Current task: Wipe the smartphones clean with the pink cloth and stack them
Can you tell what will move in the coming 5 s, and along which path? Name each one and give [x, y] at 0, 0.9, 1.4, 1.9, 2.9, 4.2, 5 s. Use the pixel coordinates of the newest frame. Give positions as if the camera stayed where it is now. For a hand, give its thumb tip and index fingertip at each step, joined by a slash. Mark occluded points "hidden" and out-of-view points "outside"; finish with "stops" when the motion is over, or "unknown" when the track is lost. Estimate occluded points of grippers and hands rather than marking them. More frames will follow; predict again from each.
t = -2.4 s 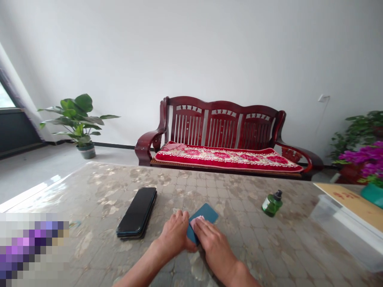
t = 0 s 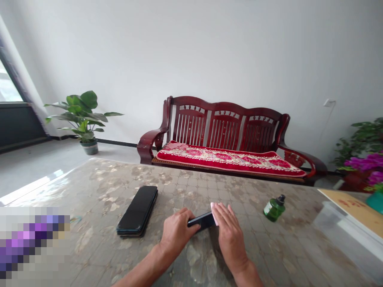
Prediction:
pink cloth: [215, 212] [209, 214] [206, 215] [212, 212] [200, 214] [207, 206] [226, 224]
left hand: [195, 225]/[193, 225] [194, 224]/[192, 225] [194, 225]/[192, 226] [193, 224]/[191, 226] [203, 222]/[202, 223] [199, 215]/[194, 224] [201, 217]/[197, 225]
right hand: [219, 221]/[210, 207] [213, 223]/[206, 209] [211, 224]/[204, 210] [218, 220]/[209, 207] [206, 227]/[198, 213] [216, 219]/[207, 205] [228, 209]/[222, 212]

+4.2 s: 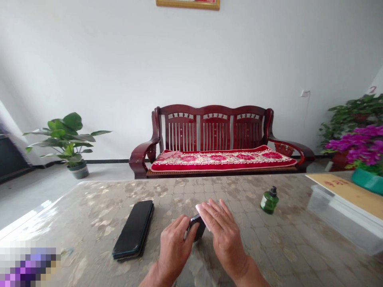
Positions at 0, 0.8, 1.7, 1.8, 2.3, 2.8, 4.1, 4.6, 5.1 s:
blue-backed smartphone: [195, 228] [200, 226] [202, 227] stops
pink cloth: [200, 211] [221, 226] [217, 217] [217, 218] [215, 220] [213, 220] [211, 223] [212, 223] [218, 206]
left hand: [195, 222]/[192, 232] [197, 224]/[195, 233] [202, 227]/[200, 231] [202, 228]/[200, 232] [202, 227]/[199, 234] [203, 228]/[200, 235] [203, 228]/[199, 234] [203, 228]/[199, 234] [201, 225]/[198, 230]
right hand: [211, 223]/[200, 210] [221, 211]/[216, 214] [217, 215]/[208, 211] [218, 215]/[208, 211] [217, 216]/[206, 213] [214, 215]/[204, 216] [211, 218]/[202, 218] [212, 218]/[203, 218] [214, 199]/[217, 196]

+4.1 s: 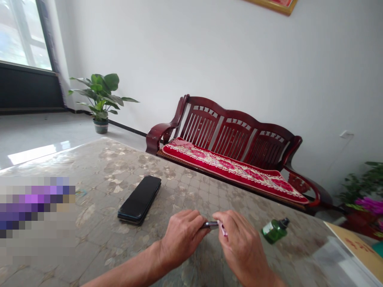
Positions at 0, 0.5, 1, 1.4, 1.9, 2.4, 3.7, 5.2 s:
blue-backed smartphone: [209, 226] [209, 226] [209, 224] [206, 224] [204, 221] [200, 218] [203, 224] [200, 222]
pink cloth: [223, 228] [223, 228] [234, 214] [211, 215] [223, 225] [218, 211] [217, 217] [212, 216]
left hand: [209, 227]/[202, 231] [208, 228]/[202, 232] [208, 224]/[202, 227] [207, 223]/[200, 229] [202, 215]/[195, 225] [198, 212]/[191, 221] [194, 224]/[196, 225] [193, 222]/[193, 223]
right hand: [224, 223]/[214, 219] [225, 223]/[216, 219] [234, 205]/[235, 204] [221, 224]/[212, 208] [229, 219]/[224, 212] [216, 214]/[214, 203] [218, 224]/[212, 213] [214, 223]/[208, 212]

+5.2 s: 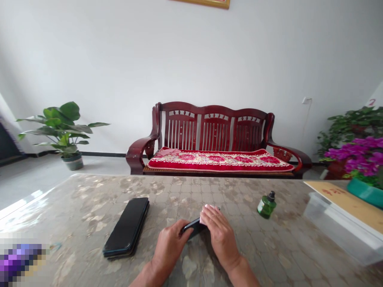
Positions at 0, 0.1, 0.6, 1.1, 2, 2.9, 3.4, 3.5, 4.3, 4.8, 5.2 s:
blue-backed smartphone: [196, 226] [196, 227] [201, 228] [202, 231] [207, 241] [206, 242] [209, 250] [206, 242] [204, 233] stops
pink cloth: [204, 216] [209, 211] [216, 208] [216, 210] [206, 228] [203, 221] [205, 227] [204, 219] [201, 231] [205, 227] [203, 213]
left hand: [189, 229]/[190, 230] [188, 229]/[190, 229] [193, 241]/[195, 238] [199, 255]/[207, 244] [213, 271]/[215, 257] [203, 274]/[206, 258] [210, 278]/[207, 270] [207, 271]/[205, 263] [203, 259]/[201, 255] stops
right hand: [207, 222]/[199, 214] [213, 217]/[205, 208] [219, 210]/[216, 203] [219, 210]/[216, 204] [212, 232]/[200, 232] [210, 228]/[199, 218] [214, 233]/[202, 220] [211, 226]/[201, 215] [210, 238]/[195, 227] [213, 235]/[199, 222] [210, 219]/[199, 208]

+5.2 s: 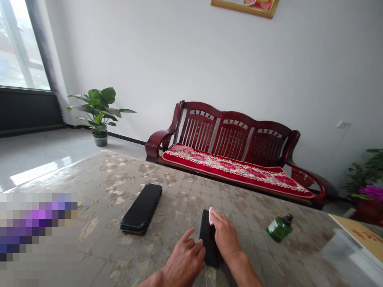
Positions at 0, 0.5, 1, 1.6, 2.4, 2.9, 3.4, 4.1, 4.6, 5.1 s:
pink cloth: [211, 215] [210, 216] [208, 224] [207, 225] [209, 217] [211, 217] [207, 222] [205, 213] [207, 218] [208, 240]
right hand: [218, 224]/[207, 209] [218, 224]/[207, 210] [215, 233]/[202, 218] [214, 235]/[201, 220] [215, 225]/[205, 211] [218, 224]/[208, 211] [214, 231]/[202, 217] [210, 219]/[199, 205] [213, 226]/[202, 214] [216, 252]/[203, 234]

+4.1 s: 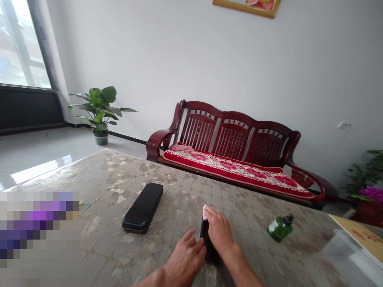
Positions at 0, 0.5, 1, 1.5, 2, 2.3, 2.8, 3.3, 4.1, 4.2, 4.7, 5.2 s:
blue-backed smartphone: [208, 234] [208, 234] [209, 233] [209, 234] [207, 234] [207, 232] [204, 228] [208, 251] [207, 233] stops
pink cloth: [205, 212] [208, 218] [209, 239] [209, 240] [209, 244] [212, 241] [219, 230] [216, 232] [210, 219] [209, 224] [209, 216] [210, 215]
left hand: [204, 257]/[203, 254] [204, 257]/[203, 253] [203, 257]/[204, 255] [195, 245]/[204, 245] [204, 231]/[221, 229] [198, 232]/[213, 220] [198, 240]/[196, 217] outside/[207, 245] [203, 260]/[205, 237] [204, 258]/[205, 236] [201, 258]/[204, 237] [200, 258]/[204, 236]
right hand: [211, 219]/[200, 204] [214, 225]/[203, 213] [217, 251]/[204, 233] [215, 249]/[203, 233] [217, 250]/[204, 236] [219, 247]/[206, 236] [226, 238]/[218, 226] [223, 240]/[211, 226] [215, 223]/[204, 215] [214, 231]/[204, 219] [215, 224]/[205, 212] [216, 221]/[207, 210]

